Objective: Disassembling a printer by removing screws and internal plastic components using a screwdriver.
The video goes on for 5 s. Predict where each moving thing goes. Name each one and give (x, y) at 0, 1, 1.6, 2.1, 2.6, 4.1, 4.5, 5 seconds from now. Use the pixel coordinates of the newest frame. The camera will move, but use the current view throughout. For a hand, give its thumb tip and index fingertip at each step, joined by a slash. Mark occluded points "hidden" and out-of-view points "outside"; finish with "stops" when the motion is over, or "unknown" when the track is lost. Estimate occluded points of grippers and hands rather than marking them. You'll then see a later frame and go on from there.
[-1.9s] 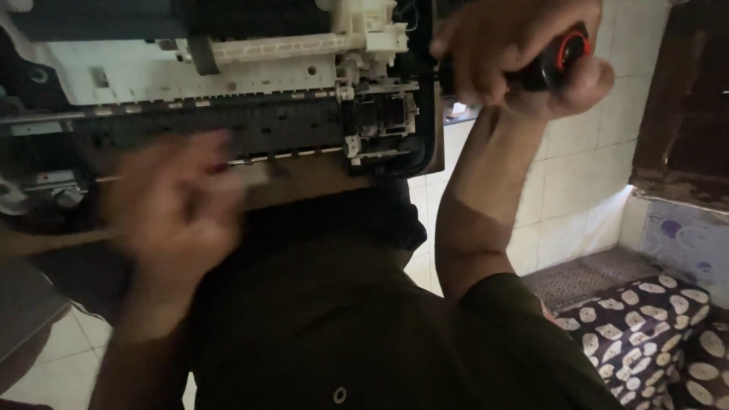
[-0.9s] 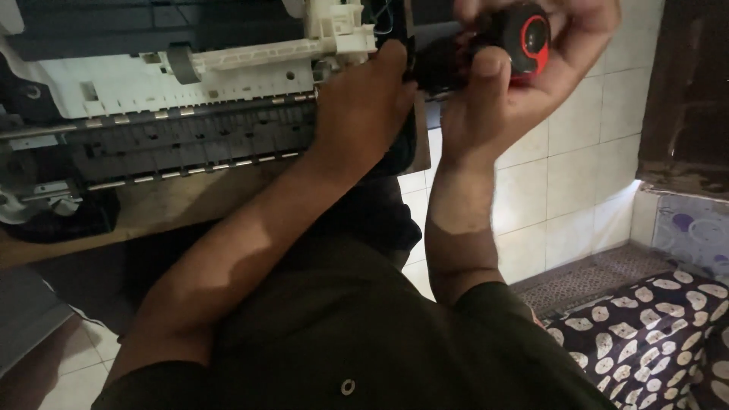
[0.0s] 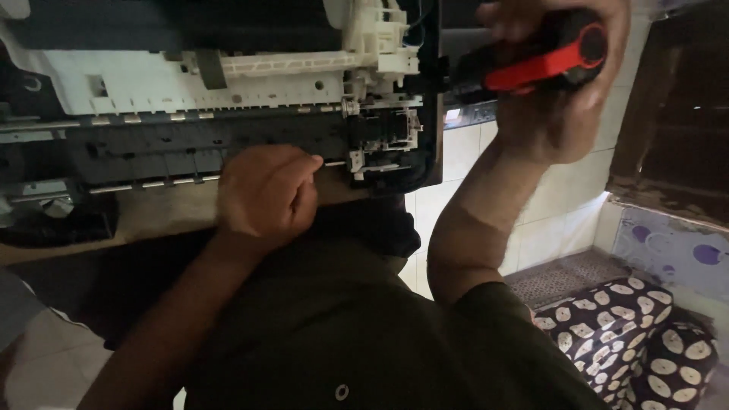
black and red screwdriver: (522, 63) (526, 59) (538, 66) (544, 62) (543, 61) (548, 63) (560, 47) (556, 55)
right hand: (589, 81)/(565, 15) (557, 101)/outside (610, 106)/(600, 2) (629, 80)/outside (610, 88)/(574, 20) (575, 55)/outside (634, 74)/outside (646, 58)/(588, 2)

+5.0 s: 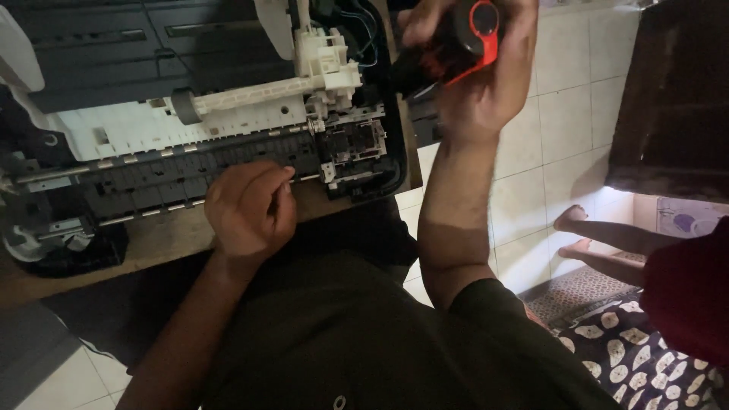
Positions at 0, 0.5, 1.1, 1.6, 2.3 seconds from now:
black and red screwdriver: (450, 48) (447, 52) (487, 79) (488, 163) (468, 140)
left hand: (283, 181)/(289, 172) (283, 179)/(290, 172) (284, 180)/(292, 171) (335, 190)/(320, 155) outside
right hand: (523, 35)/outside (509, 53)/(448, 2) (579, 59)/(519, 17) (621, 139)/(573, 98) (552, 144)/(505, 102)

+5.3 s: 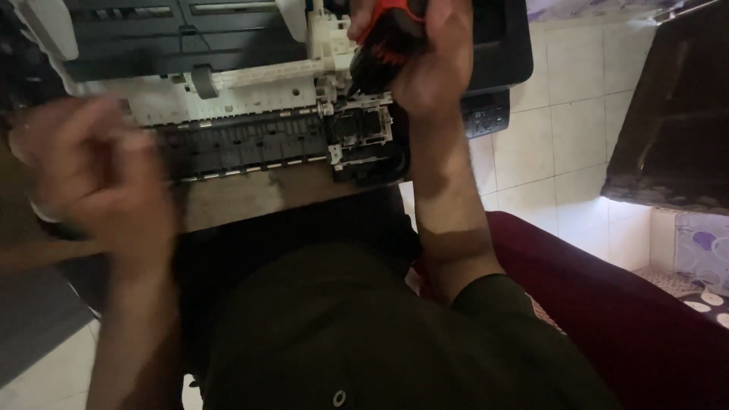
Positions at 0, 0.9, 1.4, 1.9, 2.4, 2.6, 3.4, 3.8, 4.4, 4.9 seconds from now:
black and red screwdriver: (385, 41) (403, 52) (416, 46) (429, 85) (418, 73) (419, 88) (393, 53) (421, 65) (413, 69) (396, 72)
left hand: (120, 134)/(103, 118) (359, 101)/(356, 93) (363, 96)/(363, 46) (357, 104)/(342, 123) (357, 97)/(333, 110) (359, 105)/(345, 121) (354, 105)/(329, 108) (361, 99)/(348, 103) (357, 104)/(347, 101) (349, 98)/(329, 103)
right hand: (442, 3)/(380, 1) (451, 18)/(392, 20) (462, 65)/(415, 19) (476, 111)/(393, 50) (372, 78)/outside (384, 110)/(393, 23) (448, 40)/outside (373, 66)/outside (375, 73)/outside (348, 84)/(410, 4)

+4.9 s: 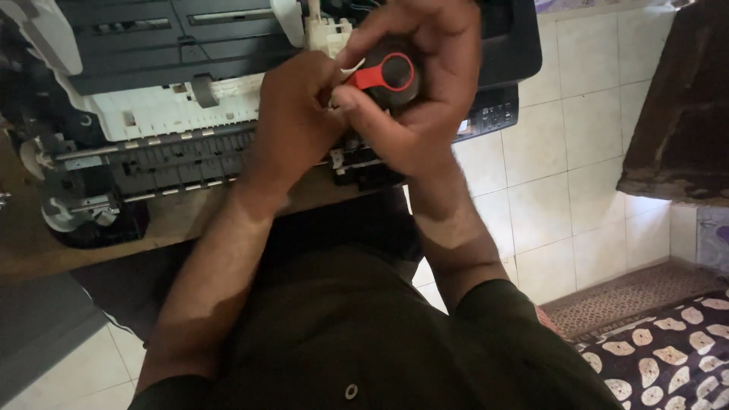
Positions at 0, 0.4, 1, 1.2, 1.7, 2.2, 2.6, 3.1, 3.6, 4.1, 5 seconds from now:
black and red screwdriver: (385, 76) (391, 97) (387, 105) (400, 102) (386, 113) (365, 97) (381, 94) (403, 114) (411, 148) (423, 157) (382, 153)
left hand: (346, 100)/(326, 106) (356, 110)/(336, 115) (363, 109)/(345, 114) (356, 111)/(345, 111) (355, 114)/(347, 105) (349, 106)/(336, 113) (349, 108)/(348, 99) (359, 123)/(344, 114) (355, 162)/(353, 125) (328, 149)/(331, 134) (19, 192)/outside
right hand: (337, 90)/(396, 6) (345, 108)/(404, 8) (335, 118)/(380, 33) (366, 110)/(396, 26) (343, 118)/(376, 40) (339, 132)/(370, 41) (378, 124)/(372, 33) (411, 149)/(409, 40) (461, 179)/(467, 68) (489, 191)/(516, 112) (452, 184)/(407, 129)

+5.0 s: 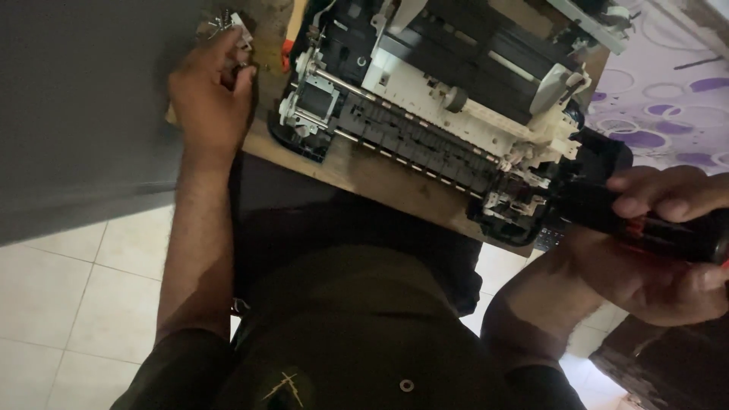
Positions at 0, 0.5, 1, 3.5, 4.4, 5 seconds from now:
black and red screwdriver: (644, 225) (643, 221) (614, 212) hidden hidden hidden
black and white paper feed assembly: (469, 68) (469, 68) (469, 68) (469, 68) (462, 83) (479, 81)
left hand: (250, 70)/(241, 27) (277, 73)/(261, 42) (273, 66)/(267, 42) unknown
right hand: (718, 276)/(678, 222) (700, 272)/(673, 247) (691, 243)/(690, 214) (609, 201)/(649, 180) (542, 154)/(584, 121) (550, 150)/(590, 129)

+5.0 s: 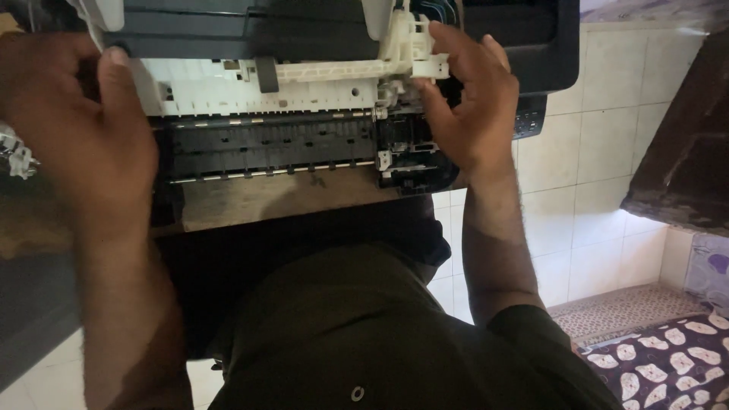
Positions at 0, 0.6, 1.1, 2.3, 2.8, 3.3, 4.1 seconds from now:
small white plastic piece: hidden hidden hidden hidden (413, 94) (410, 98) (425, 107)
left hand: (114, 54)/(116, 66) (106, 45)/(60, 23) (104, 11)/outside outside outside outside outside/(102, 1)
right hand: (412, 76)/(434, 32) (418, 78)/(443, 36) (421, 77)/(448, 40) (416, 66)/(457, 19) (431, 101)/(437, 109) (438, 110)/(433, 111) (438, 108)/(445, 111)

